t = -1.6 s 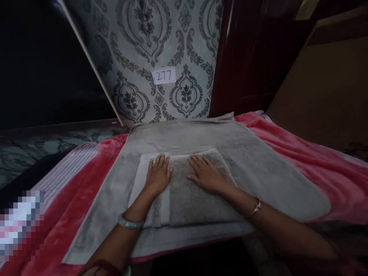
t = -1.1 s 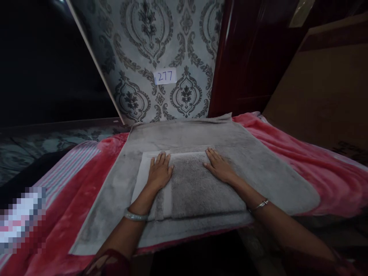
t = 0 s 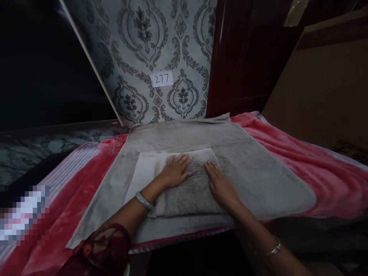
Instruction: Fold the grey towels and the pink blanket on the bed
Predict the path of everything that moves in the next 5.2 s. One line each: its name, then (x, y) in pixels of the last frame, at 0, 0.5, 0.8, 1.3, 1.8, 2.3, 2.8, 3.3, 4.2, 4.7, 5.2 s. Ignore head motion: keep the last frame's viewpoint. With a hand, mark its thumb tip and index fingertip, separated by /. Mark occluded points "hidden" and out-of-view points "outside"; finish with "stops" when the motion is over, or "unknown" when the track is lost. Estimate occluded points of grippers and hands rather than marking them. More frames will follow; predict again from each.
small grey towel with pale stripe: (178, 182) (178, 182) (178, 182) (178, 182) (178, 182) (178, 182) (178, 182) (180, 184) (172, 152) (180, 190) (177, 186)
left hand: (192, 174)/(192, 160) (185, 168)/(182, 155) (213, 205)/(212, 179) (162, 172)/(161, 159) (163, 173)/(162, 160) unknown
right hand: (211, 179)/(203, 164) (211, 178)/(203, 164) (212, 178)/(205, 162) (164, 177)/(165, 160) (199, 165)/(202, 153) (203, 166)/(204, 153) (191, 201)/(194, 178) (219, 182)/(219, 167) (210, 133)/(211, 129) unknown

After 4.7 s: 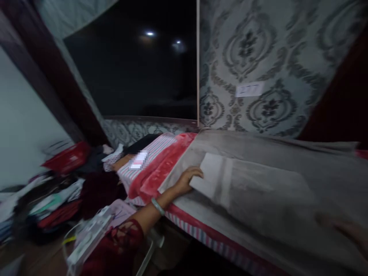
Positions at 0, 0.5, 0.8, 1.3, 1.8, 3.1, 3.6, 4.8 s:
small grey towel with pale stripe: (253, 193) (243, 190) stops
left hand: (200, 181)/(202, 178) (224, 174)/(222, 163) (233, 181)/(229, 167) (231, 176)/(229, 164) (230, 175)/(229, 164) (229, 186)/(231, 175) (207, 174)/(203, 163) (208, 187)/(202, 175)

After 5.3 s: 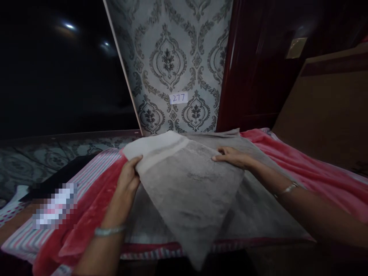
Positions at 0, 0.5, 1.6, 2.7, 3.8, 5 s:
small grey towel with pale stripe: (187, 182) (188, 191) (186, 188) (186, 188) (186, 188) (189, 200)
right hand: (211, 159)/(212, 157) (211, 177)/(209, 167) (198, 188)/(190, 177) (187, 209)/(176, 195) (212, 208)/(203, 192) (228, 212)/(221, 188)

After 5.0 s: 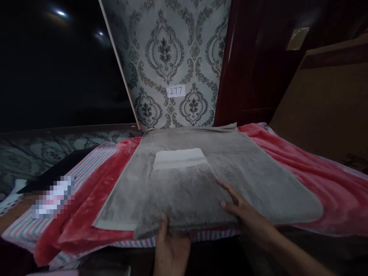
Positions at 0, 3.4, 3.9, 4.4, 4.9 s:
small grey towel with pale stripe: (184, 192) (294, 204) hidden hidden hidden
left hand: (169, 208)/(172, 199) (235, 156)/(225, 152) unknown
right hand: (221, 201)/(215, 180) outside unknown

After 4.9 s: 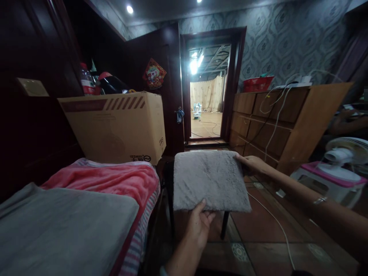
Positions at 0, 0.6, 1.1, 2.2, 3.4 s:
left hand: (206, 200)/(202, 194) (209, 202)/(206, 200) (199, 225)/(196, 222) (188, 169)/(185, 167) (195, 170)/(194, 153)
right hand: (231, 155)/(242, 167) (231, 157)/(239, 166) (200, 169)/(199, 152) (232, 158)/(235, 150) (212, 164)/(213, 152)

